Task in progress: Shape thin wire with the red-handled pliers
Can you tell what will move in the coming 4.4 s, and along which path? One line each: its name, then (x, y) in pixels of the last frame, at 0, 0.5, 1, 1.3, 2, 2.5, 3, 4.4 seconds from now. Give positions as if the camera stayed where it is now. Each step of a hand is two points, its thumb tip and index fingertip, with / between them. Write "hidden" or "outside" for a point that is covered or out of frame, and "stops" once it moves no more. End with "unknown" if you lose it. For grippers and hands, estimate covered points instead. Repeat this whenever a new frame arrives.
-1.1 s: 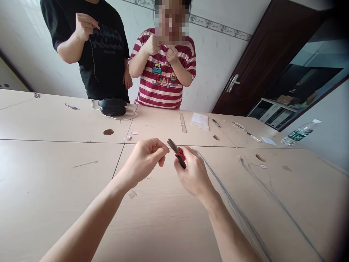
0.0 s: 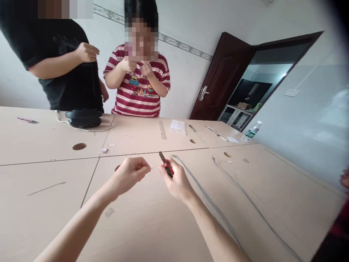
red-handled pliers: (167, 166) (174, 200) (176, 201) (175, 201) (174, 194) (169, 191) (169, 191) (175, 184)
long thin wire strand: hidden hidden hidden hidden (159, 198) (158, 196) (158, 196) (153, 185)
left hand: (150, 167)/(147, 173) (126, 129)/(123, 129) (134, 130)/(131, 131) (136, 132)/(133, 132) (159, 186)/(157, 191) (159, 190)/(155, 196) (158, 190)/(155, 197) (142, 179)/(140, 185)
right hand: (161, 168)/(163, 171) (169, 198)/(167, 199) (174, 198)/(169, 201) (174, 197)/(169, 201) (166, 192)/(166, 193) (160, 192)/(163, 197) (162, 190)/(164, 197) (166, 184)/(170, 189)

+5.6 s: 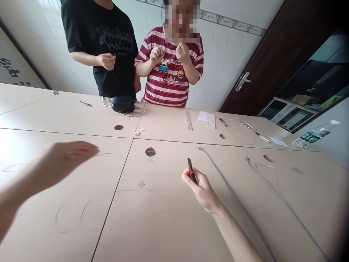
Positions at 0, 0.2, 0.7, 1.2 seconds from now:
red-handled pliers: (191, 172) (186, 172) (190, 170) (179, 168)
long thin wire strand: (104, 194) (165, 182) (140, 189) (163, 177)
left hand: (107, 160)/(106, 159) (155, 170)/(154, 168) (109, 158)/(104, 153) (152, 165)/(154, 164)
right hand: (183, 175)/(186, 180) (178, 175)/(182, 183) (181, 173)/(185, 181) (170, 171)/(175, 179)

